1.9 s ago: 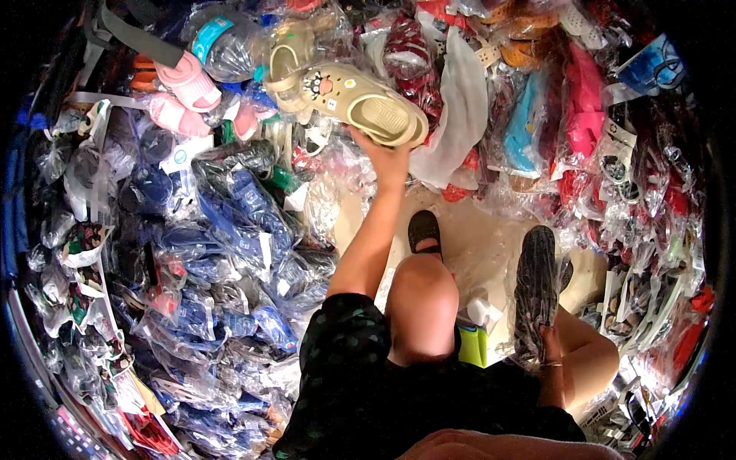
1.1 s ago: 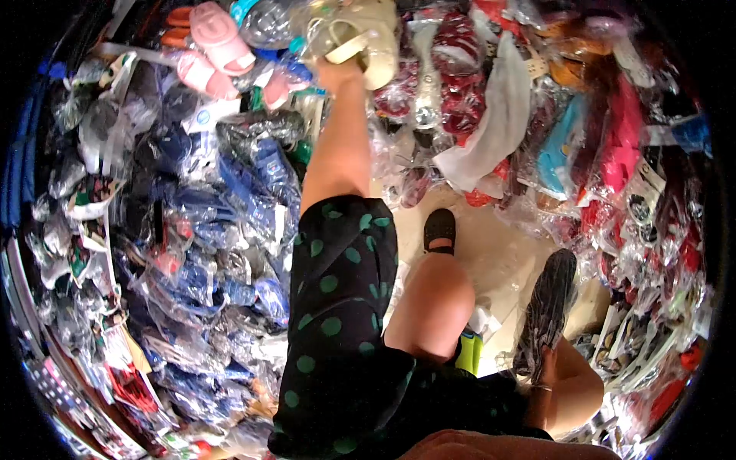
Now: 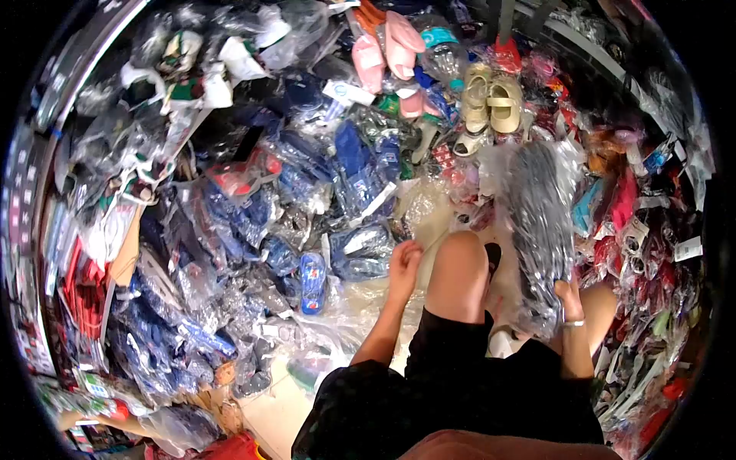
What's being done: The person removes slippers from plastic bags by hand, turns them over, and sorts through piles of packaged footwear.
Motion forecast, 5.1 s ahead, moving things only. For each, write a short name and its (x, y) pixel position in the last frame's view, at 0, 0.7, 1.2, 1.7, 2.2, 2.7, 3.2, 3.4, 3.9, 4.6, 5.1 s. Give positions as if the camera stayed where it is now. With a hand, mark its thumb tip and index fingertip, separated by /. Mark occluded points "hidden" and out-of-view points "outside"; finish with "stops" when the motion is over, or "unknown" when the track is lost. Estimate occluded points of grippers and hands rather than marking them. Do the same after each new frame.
black slippers in a clear plastic bag: (538, 230) (386, 278) (286, 239) (295, 223) (289, 223) (293, 210) (310, 172) (332, 173) (383, 191) (371, 190) (326, 206)
small lime-green plastic stool: (504, 355) (504, 355) (461, 347) (447, 363) (451, 367) (443, 329) (413, 269) stops
left hand: (417, 253)/(412, 242) (402, 323)/(378, 286) (283, 258)/(287, 244) (291, 236)/(290, 239) (288, 230)/(286, 236) (286, 230)/(284, 231) (306, 189)/(293, 184) (324, 207)/(305, 189) (388, 329)/(367, 320) (309, 317)/(300, 312) (307, 211)/(309, 213)
right hand: (555, 285)/(559, 256) (433, 329)/(419, 281) (445, 344)/(443, 336) (438, 340)/(440, 332) (462, 329)/(465, 327) (431, 296)/(433, 292) (360, 200)/(358, 203) (358, 185)/(357, 190) (393, 183)/(392, 184) (390, 187)/(385, 191) (338, 211)/(342, 198)

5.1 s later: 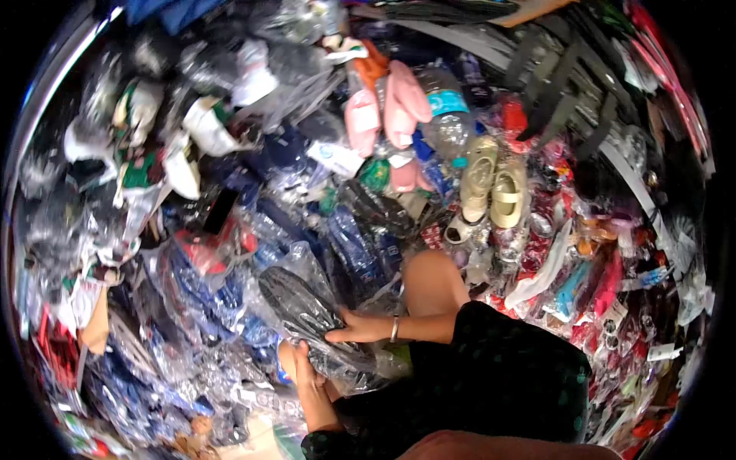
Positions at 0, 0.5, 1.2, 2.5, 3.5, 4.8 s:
black slippers in a clear plastic bag: (316, 328) (298, 306) (264, 274) (225, 233) (233, 161) (236, 184)
left hand: (298, 342)/(296, 330) (270, 320)/(284, 310) (258, 315)/(259, 301) (251, 315)/(254, 300) (219, 240)/(245, 220) (158, 277)/(170, 262)
right hand: (330, 338)/(331, 309) (379, 316)/(375, 299) (295, 295)/(317, 270) (250, 223)/(244, 240) (375, 253)/(369, 240) (398, 199)/(375, 194)

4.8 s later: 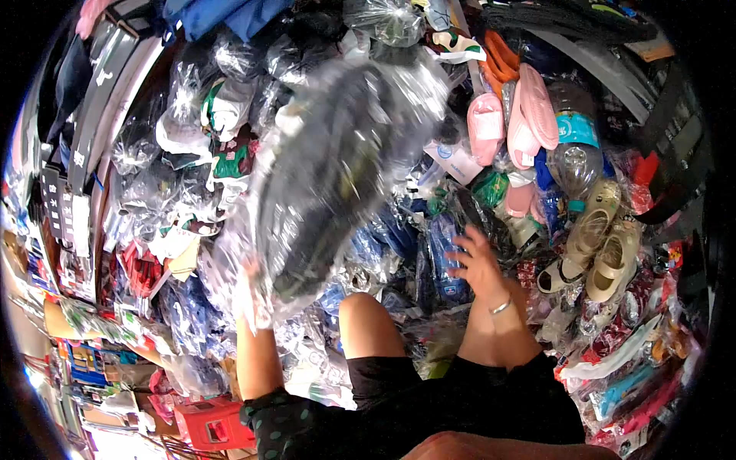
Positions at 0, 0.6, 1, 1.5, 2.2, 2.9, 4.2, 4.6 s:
black slippers in a clear plastic bag: (328, 184) (345, 325) (360, 335) (344, 354) (367, 390) (346, 405) (349, 399) (357, 401)
left hand: (235, 258)/(252, 243) (255, 276)/(268, 272) (331, 283)/(341, 279) (300, 323)/(305, 316) (327, 368)/(326, 366) (345, 397)/(360, 382) (350, 387)/(339, 384) (342, 383)/(333, 381)
right hand: (483, 246)/(466, 228) (450, 298)/(422, 298) (358, 400)/(355, 358) (399, 351)/(403, 338) (394, 403)/(404, 399) (341, 400)/(354, 394) (355, 398)/(352, 389) (353, 370)/(360, 363)

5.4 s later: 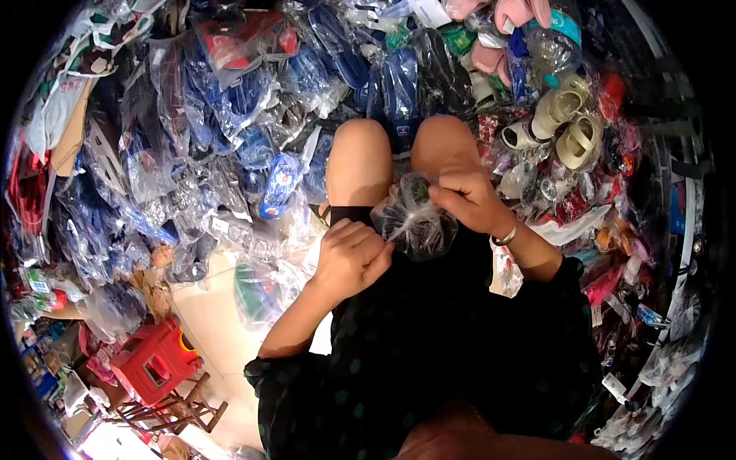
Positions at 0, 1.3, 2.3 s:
black slippers in a clear plastic bag: (416, 219) (435, 218) (424, 213)
left hand: (388, 249)/(374, 255) (407, 196)/(402, 194) (396, 187)/(391, 183)
right hand: (432, 193)/(460, 197) (422, 196)/(419, 186) (422, 193)/(420, 182)

